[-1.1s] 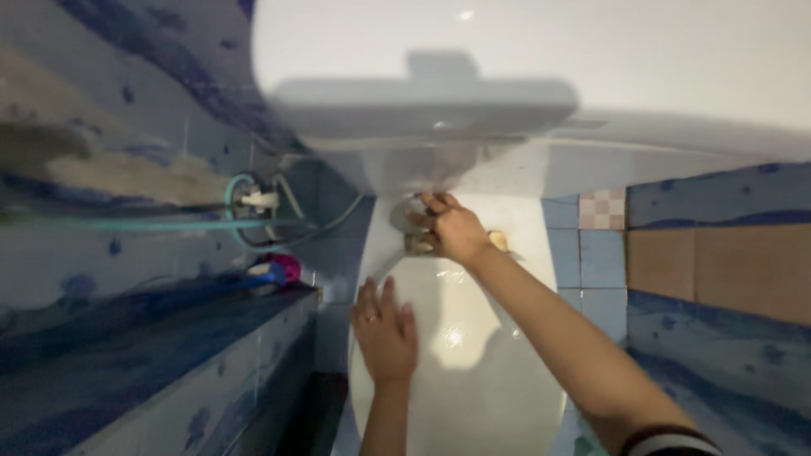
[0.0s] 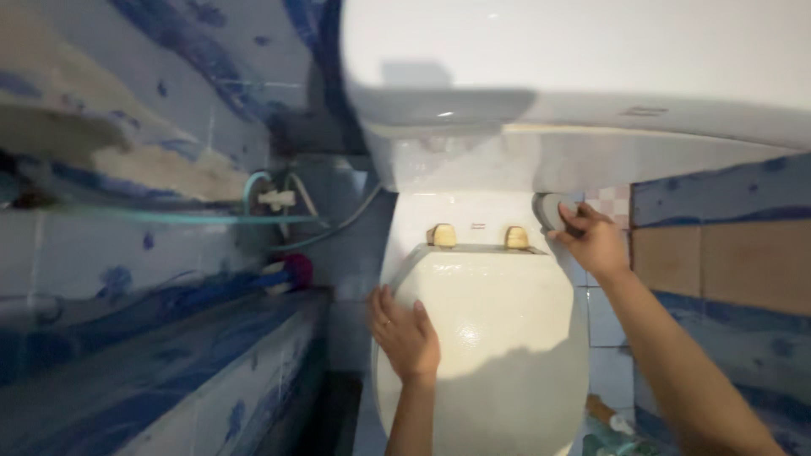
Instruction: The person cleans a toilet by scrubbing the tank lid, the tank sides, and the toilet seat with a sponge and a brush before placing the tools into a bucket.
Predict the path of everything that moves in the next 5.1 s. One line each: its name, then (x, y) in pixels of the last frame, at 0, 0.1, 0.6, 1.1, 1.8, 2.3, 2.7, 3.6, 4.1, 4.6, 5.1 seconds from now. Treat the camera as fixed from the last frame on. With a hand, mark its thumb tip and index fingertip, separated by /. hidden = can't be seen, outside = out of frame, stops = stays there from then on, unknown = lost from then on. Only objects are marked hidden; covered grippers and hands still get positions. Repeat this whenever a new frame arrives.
grey oval scrub brush: (551, 213) (564, 225) (638, 319) (619, 429) (567, 403) (527, 396) (554, 419) stops
left hand: (419, 303)/(384, 288) (417, 301)/(384, 287) (425, 304)/(395, 281) (591, 441)/(601, 410) (567, 415)/(567, 403) (519, 406)/(522, 390) outside outside outside outside outside
right hand: (550, 234)/(561, 207) (574, 233)/(580, 215) (675, 327)/(639, 303) (647, 445)/(625, 423) (575, 421)/(570, 409) (538, 419)/(537, 412) outside outside outside outside outside

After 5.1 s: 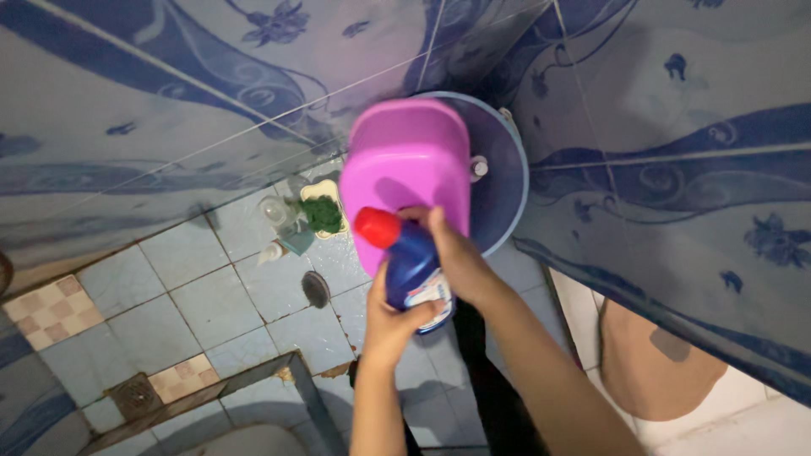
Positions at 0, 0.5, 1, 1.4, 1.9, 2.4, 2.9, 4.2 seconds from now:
blue cleaner bottle with red cap: (412, 269) (370, 243) (342, 249) (322, 273) (334, 258) (344, 255) (422, 219) (477, 177)
pink plastic stool: (405, 184) (387, 174) (383, 187) (371, 211) (376, 201) (379, 198) (419, 206) (431, 174)
white and purple toothbrush: hidden hidden hidden hidden hidden hidden (516, 131) (540, 209)
left hand: (438, 306)/(416, 256) (402, 277)/(391, 243) (375, 281)/(361, 242) (352, 311)/(340, 267) (365, 297)/(354, 252) (373, 293)/(362, 248) (438, 261)/(427, 216) (478, 204)/(445, 178)
right hand: (440, 207)/(399, 219) (416, 237)/(421, 226) (430, 252)/(438, 215) (476, 235)/(485, 221) (426, 148)/(419, 131) (433, 139)/(434, 133) (563, 137)/(565, 127) (585, 190)/(588, 180)

